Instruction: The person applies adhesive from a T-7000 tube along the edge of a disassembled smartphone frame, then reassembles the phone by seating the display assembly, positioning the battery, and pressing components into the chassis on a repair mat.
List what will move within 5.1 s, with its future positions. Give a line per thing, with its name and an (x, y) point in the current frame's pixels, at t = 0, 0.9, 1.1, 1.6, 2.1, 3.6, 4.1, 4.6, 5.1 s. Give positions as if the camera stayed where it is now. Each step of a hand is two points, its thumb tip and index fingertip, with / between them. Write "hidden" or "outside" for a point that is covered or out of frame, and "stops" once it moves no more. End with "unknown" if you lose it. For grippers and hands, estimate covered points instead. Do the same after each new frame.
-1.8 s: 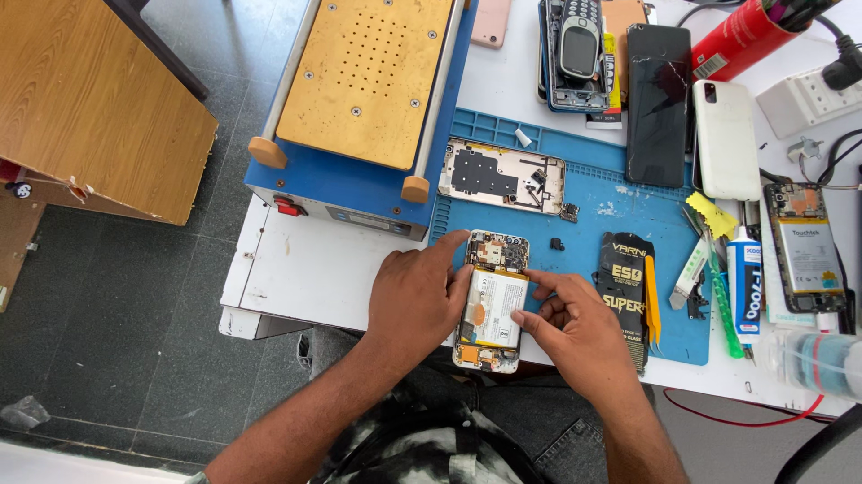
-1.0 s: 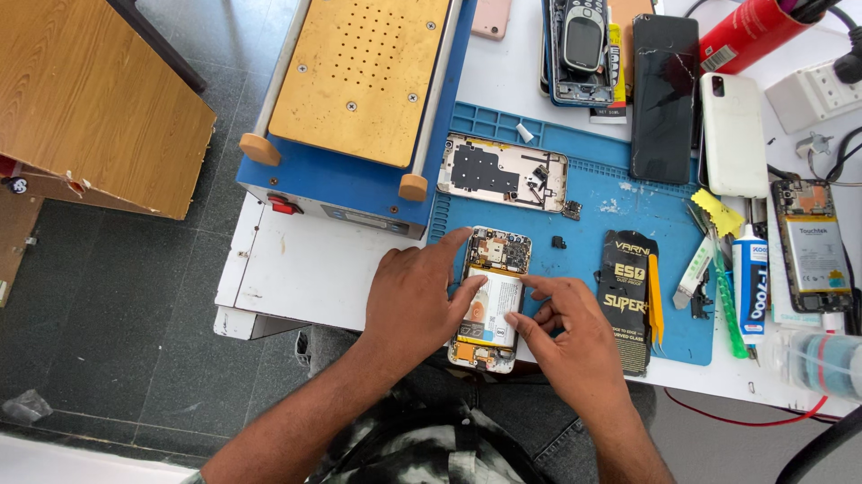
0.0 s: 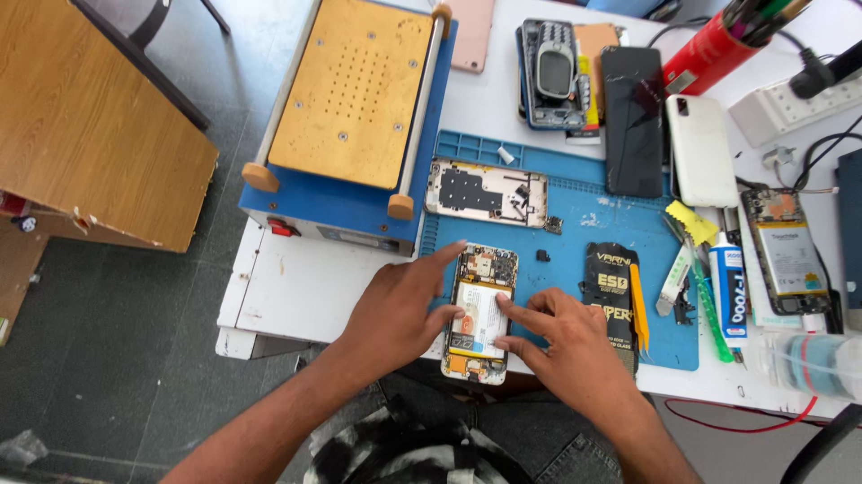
small dark earpiece module: hidden (515, 180) (515, 180) (519, 195) (531, 228) (505, 232) (515, 234) hidden hidden
left hand: (458, 311)/(453, 242) (448, 285)/(450, 252) (446, 285)/(448, 252) (448, 288)/(450, 256) (455, 291)/(458, 258) (479, 303)/(468, 244) (480, 307)/(469, 246) (483, 300)/(471, 242) (474, 290)/(465, 239)
right hand: (507, 337)/(503, 298) (527, 187)/(528, 181) (526, 186)/(521, 164) (533, 196)/(532, 188) (540, 235)/(538, 225) (521, 256)/(507, 234) (551, 253)/(516, 234) (516, 258)/(509, 246) (521, 194)/(513, 182)

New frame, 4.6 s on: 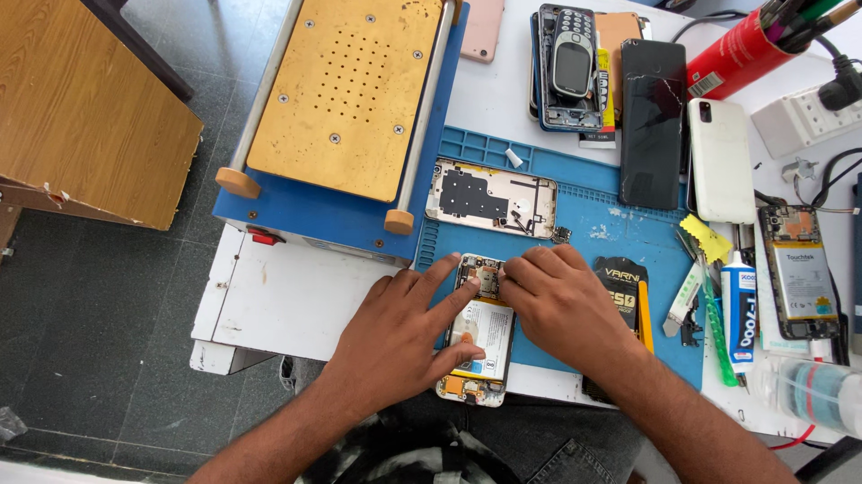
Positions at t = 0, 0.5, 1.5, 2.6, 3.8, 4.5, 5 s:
tiny black bracket strip: hidden hidden (494, 216) (545, 208) (557, 224) (562, 242) (528, 240)
left hand: (477, 352)/(468, 284) (468, 344)/(461, 285) (452, 339)/(451, 288) (553, 194)/(545, 198) (573, 217)/(562, 216) (526, 309)/(524, 291) (497, 347)/(481, 293)
right hand: (515, 300)/(508, 287) (525, 232)/(516, 218) (513, 234)/(502, 217) (549, 216)/(553, 201) (565, 236)/(558, 215) (578, 243)/(574, 231) (545, 255)/(540, 241)

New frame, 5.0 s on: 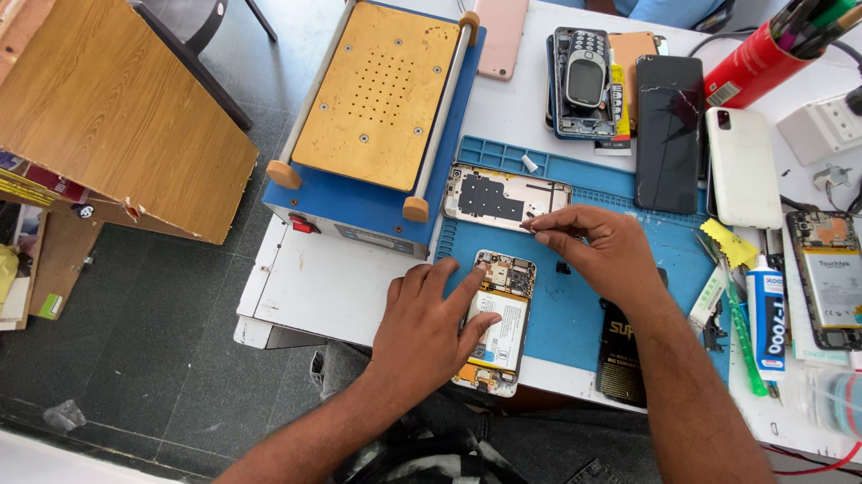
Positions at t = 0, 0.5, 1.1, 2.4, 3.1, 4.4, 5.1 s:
tiny black bracket strip: (525, 226) (524, 238) (518, 252) hidden hidden (530, 250) (530, 250)
left hand: (491, 321)/(476, 270) (495, 318)/(464, 254) (484, 263)/(477, 244) (494, 273)/(495, 253) (494, 275)/(495, 255) (507, 272)/(502, 247) (510, 275)/(500, 256)
right hand: (542, 239)/(537, 227) (533, 244)/(525, 231) (537, 255)/(524, 245) (539, 276)/(535, 266) (539, 278)/(536, 267) (576, 240)/(564, 226) (574, 243)/(563, 228)

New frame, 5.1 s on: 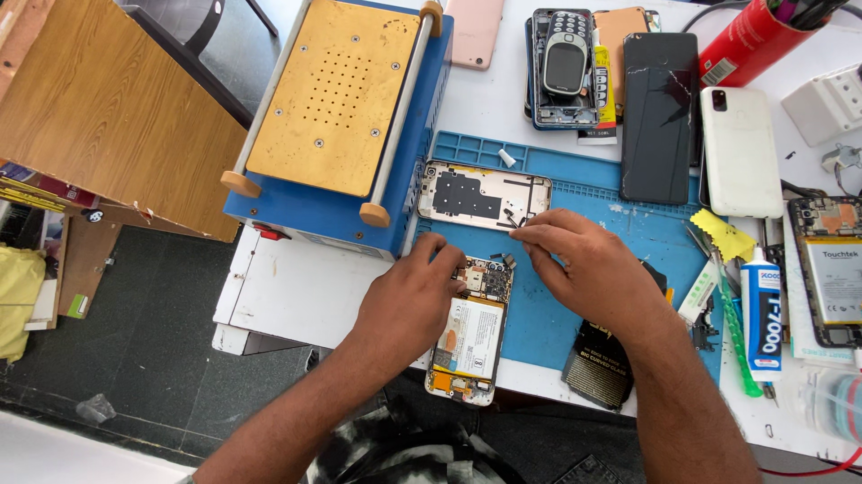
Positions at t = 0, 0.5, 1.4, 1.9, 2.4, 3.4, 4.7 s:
opened white smartphone chassis: (470, 331) (471, 332) (474, 331) (475, 329) (474, 329) (470, 323) (452, 262)
phone logic board: (485, 280) (485, 280) (483, 284) (487, 283) (486, 283) (482, 301) (489, 315)
small dark earpiece module: (509, 261) (509, 255) hidden hidden hidden (530, 242) (530, 242)
left hand: (462, 285)/(454, 266) (459, 289)/(457, 262) (458, 290)/(456, 263) (462, 275)/(463, 252) (453, 271)/(462, 253) (446, 298)/(448, 290) (427, 267)/(430, 256)
right hand: (527, 252)/(516, 236) (521, 260)/(505, 246) (491, 281)/(491, 265) (499, 273)/(500, 264) (497, 274)/(501, 266) (503, 318)/(485, 300) (476, 268)/(466, 253)

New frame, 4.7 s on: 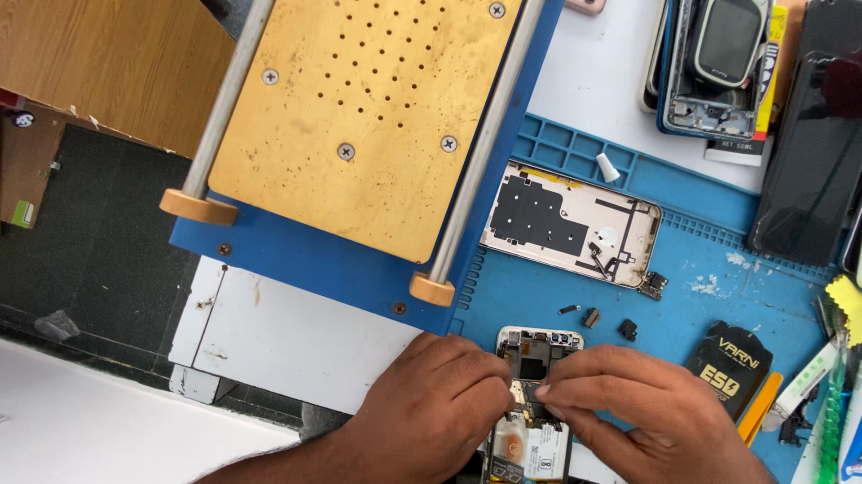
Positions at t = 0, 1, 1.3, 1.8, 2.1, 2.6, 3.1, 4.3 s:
opened white smartphone chassis: (533, 423) (530, 420) (531, 411) (540, 349) (544, 355) (541, 336) (541, 328) (567, 467)
phone logic board: (531, 399) (522, 393) (522, 388) (537, 376) (532, 378) (528, 363) (528, 360) (567, 406)
left hand: (491, 415)/(499, 406) (501, 413)/(500, 394) (489, 409)/(495, 395) (492, 397)/(498, 382) (509, 391)/(503, 384) (497, 377)/(494, 359) (500, 361)/(501, 346) (538, 428)/(528, 429)
right hand: (559, 419)/(549, 397) (546, 416)/(531, 393) (541, 407)/(536, 382) (573, 378)/(569, 356) (572, 394)/(562, 371) (549, 388)/(547, 371) (550, 392)/(544, 375) (557, 445)/(576, 398)

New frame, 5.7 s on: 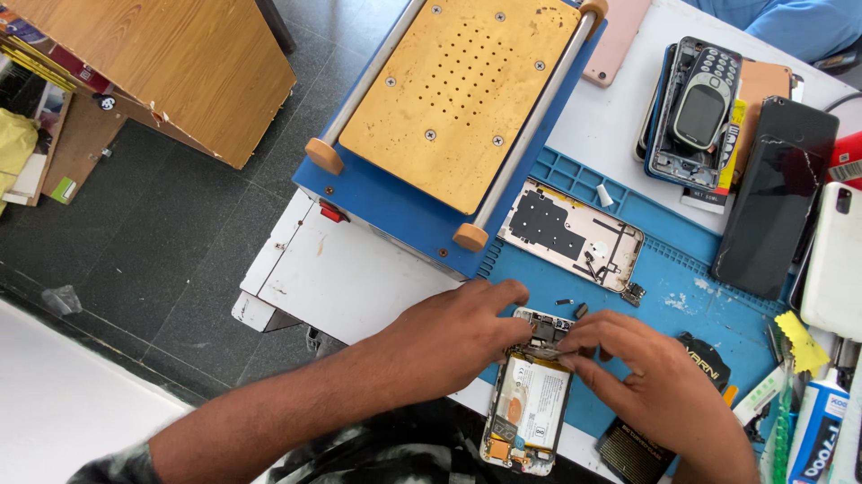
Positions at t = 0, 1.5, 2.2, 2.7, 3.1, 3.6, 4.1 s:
opened white smartphone chassis: (531, 390) (537, 422) (533, 448) (536, 444) (531, 456) (525, 474) (529, 448)
phone logic board: (541, 347) (554, 366) (546, 378) (556, 390) (554, 389) (550, 411) (557, 393)
left hand: (502, 359)/(511, 343) (517, 398)/(515, 376) (514, 416)/(508, 389) (518, 408)/(507, 388) (514, 419)/(511, 400) (509, 437)/(505, 412) (532, 379)/(527, 356)
right hand: (564, 369)/(565, 347) (567, 362)/(570, 349) (559, 371)/(568, 359) (581, 410)/(580, 383) (575, 388)/(578, 375) (572, 405)/(572, 383) (592, 391)/(590, 372)

